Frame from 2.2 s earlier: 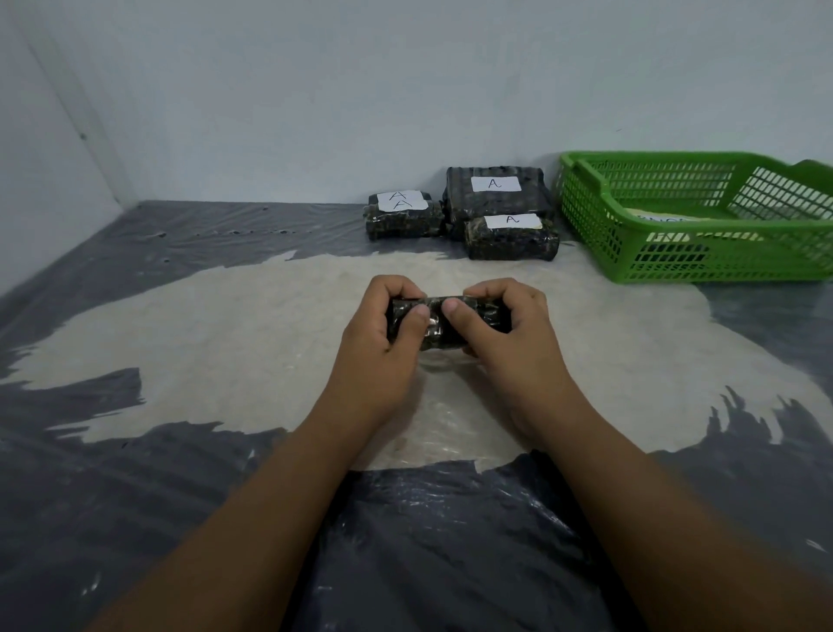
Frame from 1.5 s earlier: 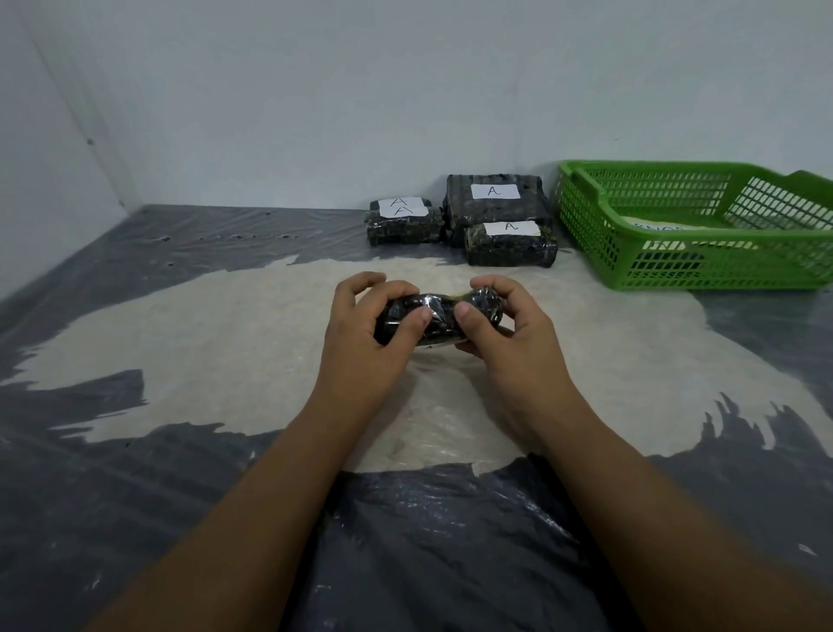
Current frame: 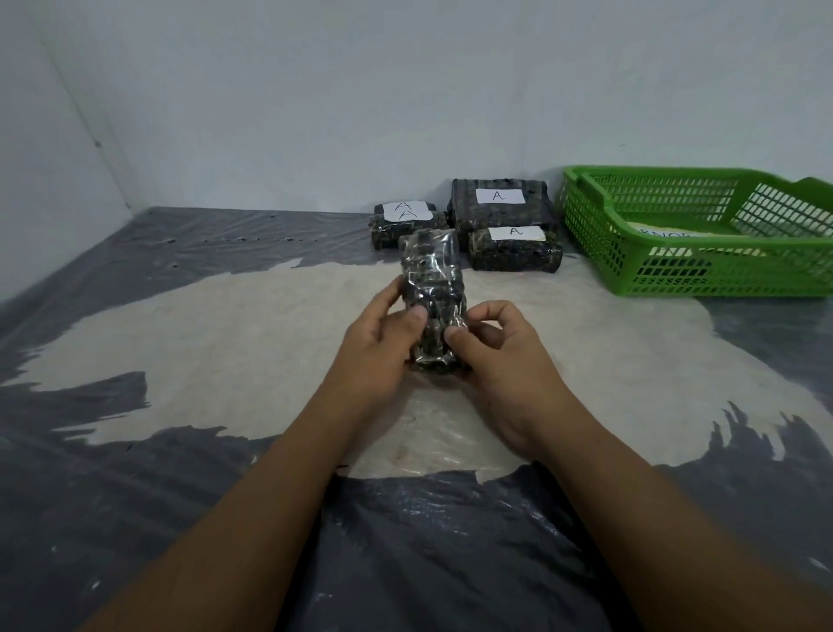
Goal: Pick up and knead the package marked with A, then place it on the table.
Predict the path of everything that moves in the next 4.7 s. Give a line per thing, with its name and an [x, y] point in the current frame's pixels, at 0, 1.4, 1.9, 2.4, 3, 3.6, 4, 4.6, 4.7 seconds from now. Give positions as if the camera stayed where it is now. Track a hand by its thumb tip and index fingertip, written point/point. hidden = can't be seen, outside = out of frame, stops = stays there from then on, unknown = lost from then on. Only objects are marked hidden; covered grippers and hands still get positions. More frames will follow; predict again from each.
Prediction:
small dark wrapped package labeled A: [435, 300] [452, 340] [450, 349] [441, 321] [409, 310] [463, 307] [449, 310] [434, 317] [441, 316]
left hand: [417, 311]/[414, 275] [444, 314]/[444, 286] [445, 302]/[447, 292] [438, 302]/[449, 284] [344, 264]/[374, 253] [439, 295]/[419, 244] [437, 303]/[447, 285] [435, 302]/[433, 291] [431, 304]/[436, 295]
right hand: [444, 332]/[461, 320] [460, 298]/[451, 284] [462, 291]/[448, 282] [453, 308]/[440, 283] [406, 368]/[440, 284] [455, 321]/[478, 255] [457, 314]/[458, 287] [448, 321]/[444, 293] [452, 322]/[447, 291]

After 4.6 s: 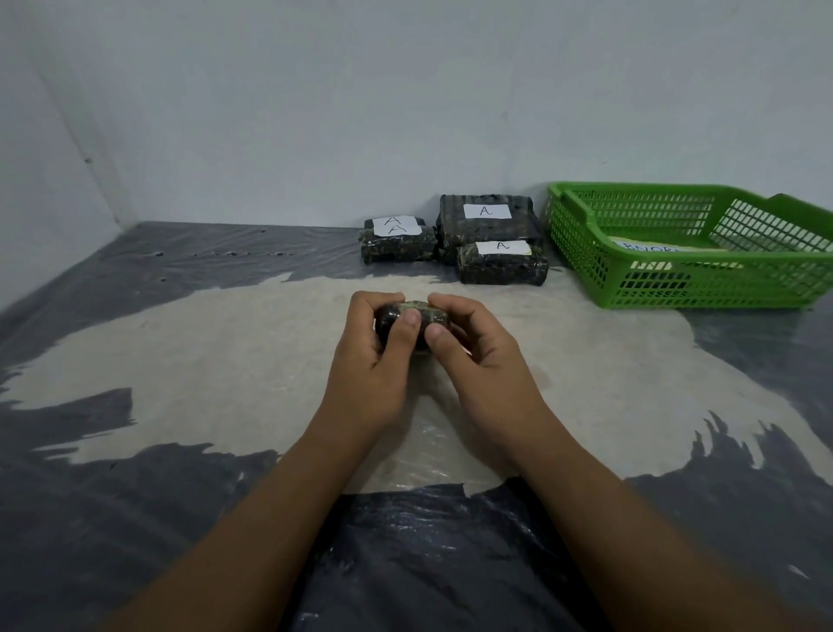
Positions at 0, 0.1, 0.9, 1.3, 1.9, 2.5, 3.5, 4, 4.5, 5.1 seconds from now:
small dark wrapped package labeled A: [411, 326] [418, 324] [427, 303] [421, 306] [416, 338] [445, 372] [417, 357] [410, 337] [430, 366] [393, 325]
left hand: [411, 310]/[410, 300] [407, 312]/[414, 304] [411, 324]/[397, 274] [413, 324]/[404, 286] [399, 297]/[410, 290] [433, 302]/[426, 329] [374, 280]/[385, 291] [386, 295]/[379, 273] [389, 293]/[394, 307] [390, 294]/[374, 265]
right hand: [425, 330]/[421, 302] [429, 330]/[423, 300] [431, 321]/[434, 288] [430, 321]/[437, 296] [421, 319]/[417, 306] [442, 293]/[435, 318] [392, 360]/[391, 305] [415, 335]/[407, 293] [428, 318]/[412, 317] [398, 336]/[410, 309]

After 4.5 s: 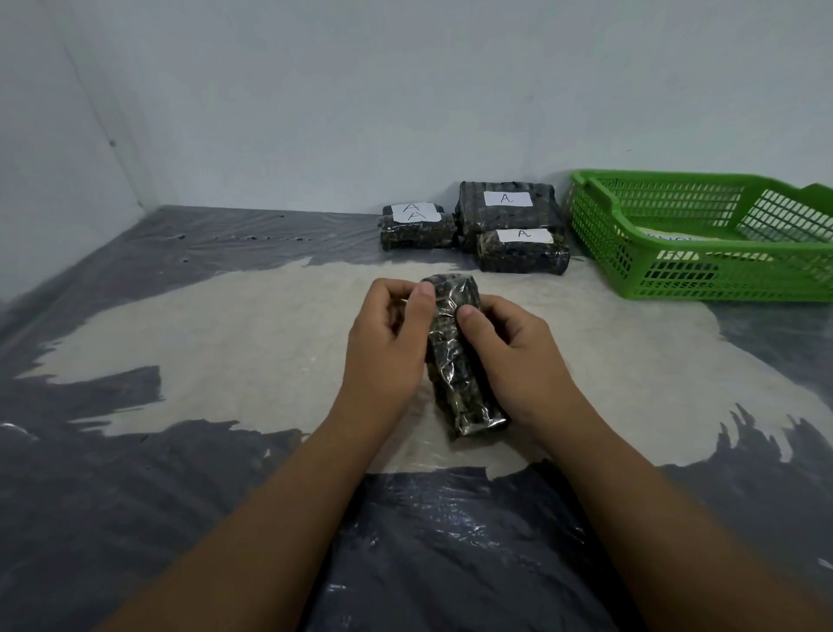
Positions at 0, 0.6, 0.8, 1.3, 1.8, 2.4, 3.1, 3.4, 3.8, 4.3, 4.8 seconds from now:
small dark wrapped package labeled A: [462, 354] [425, 313] [431, 309] [426, 295] [575, 285] [682, 309] [699, 308] stops
small dark wrapped package labeled A: [522, 251] [522, 251] [522, 251] [522, 251] [522, 251] [522, 251] [522, 251] [522, 251] [513, 239] [473, 226] [462, 316]
left hand: [424, 282]/[428, 296] [424, 283]/[406, 253] [413, 268]/[420, 265] [427, 264]/[404, 233] [527, 300]/[543, 242] [595, 313]/[602, 265] [533, 240]/[535, 248] [502, 253]/[488, 221] [495, 258]/[486, 218] [454, 251]/[441, 219] [425, 307]/[430, 287]
right hand: [461, 307]/[445, 306] [431, 324]/[440, 298] [445, 328]/[419, 311] [429, 358]/[437, 299] [590, 322]/[613, 252] [689, 327]/[692, 268] [555, 291]/[553, 253] [521, 292]/[522, 276] [520, 289]/[520, 277] [564, 237]/[542, 255] [471, 310]/[484, 276]

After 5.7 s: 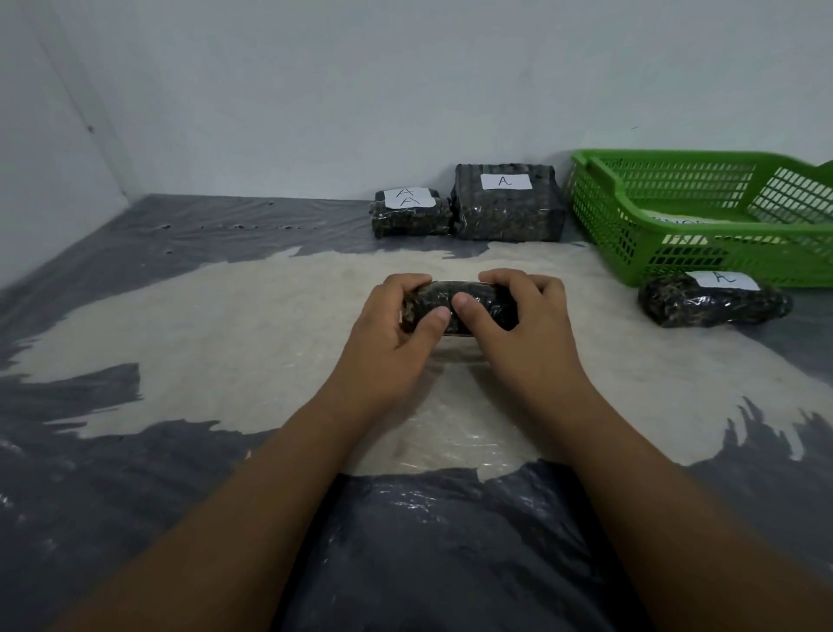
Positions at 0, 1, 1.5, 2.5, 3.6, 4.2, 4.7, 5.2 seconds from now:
small dark wrapped package labeled A: [458, 308] [448, 308] [449, 309] [444, 314] [453, 312] [453, 312] [447, 309] [435, 275]
left hand: [444, 306]/[439, 280] [419, 294]/[424, 274] [426, 292]/[417, 281] [424, 293]/[402, 285] [442, 304]/[421, 277] [447, 304]/[421, 279] [433, 289]/[435, 276] [435, 285]/[443, 236]
right hand: [461, 294]/[477, 272] [449, 314]/[463, 277] [458, 309]/[464, 277] [452, 308]/[458, 272] [470, 296]/[464, 273] [463, 305]/[464, 277] [457, 287]/[448, 273] [456, 279]/[466, 241]

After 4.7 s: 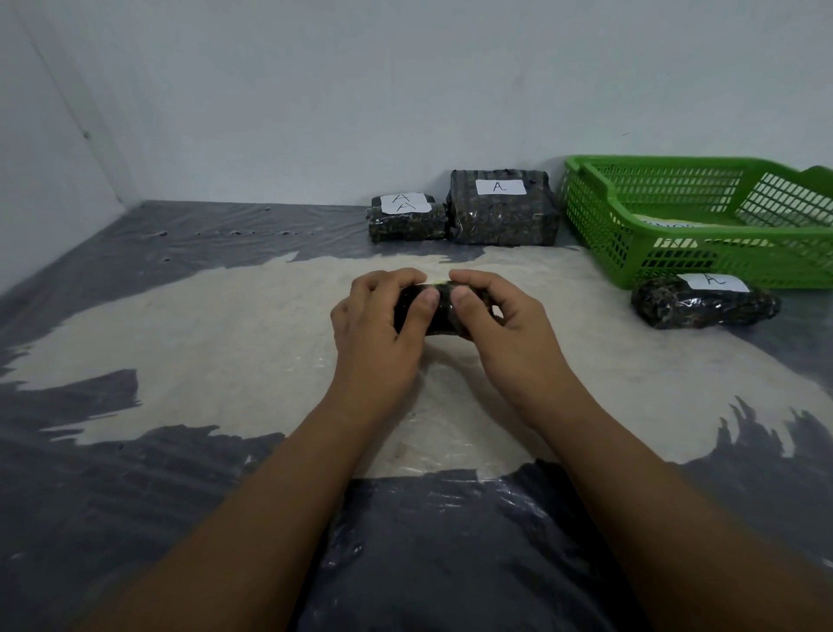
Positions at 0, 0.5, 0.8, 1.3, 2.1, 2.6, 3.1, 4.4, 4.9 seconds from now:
small dark wrapped package labeled A: [442, 308] [430, 275] [421, 279] [440, 286] [431, 297] [434, 304] [443, 303] [459, 313] [444, 308]
left hand: [429, 288]/[431, 276] [430, 284]/[438, 236] [413, 271]/[423, 255] [423, 275]/[444, 255] [436, 289]/[436, 260] [438, 289]/[448, 272] [416, 269]/[428, 269] [444, 309]/[433, 277] [423, 289]/[419, 268]
right hand: [453, 287]/[443, 273] [451, 279]/[460, 241] [431, 283]/[440, 242] [447, 282]/[441, 256] [456, 281]/[430, 265] [449, 284]/[430, 274] [442, 295]/[461, 259] [472, 287]/[471, 277] [448, 312]/[464, 265]

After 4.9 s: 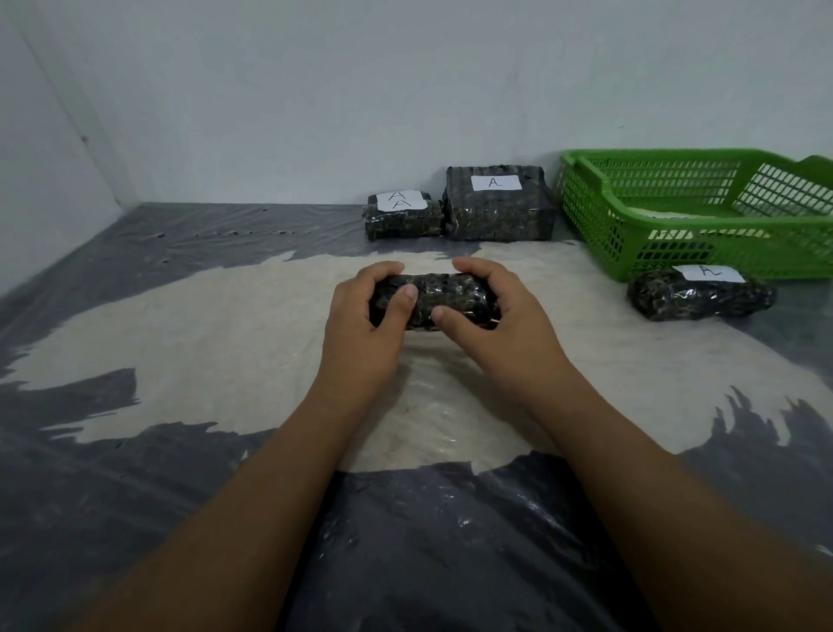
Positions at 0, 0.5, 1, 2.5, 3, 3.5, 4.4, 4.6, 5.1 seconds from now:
small dark wrapped package labeled A: [433, 301] [433, 307] [427, 291] [426, 288] [430, 293] [430, 297] [437, 246] [441, 248] [448, 261]
left hand: [412, 283]/[408, 263] [417, 293]/[411, 285] [414, 285]/[420, 251] [424, 278]/[432, 258] [412, 265]/[436, 270] [434, 275]/[444, 275] [427, 274]/[415, 236] [423, 275]/[421, 244] [430, 275]/[422, 256]
right hand: [437, 305]/[452, 258] [445, 295]/[441, 271] [441, 286]/[440, 255] [434, 279]/[426, 255] [443, 279]/[427, 264] [444, 280]/[435, 273] [437, 291]/[460, 240] [440, 290]/[461, 241] [451, 278]/[461, 255]

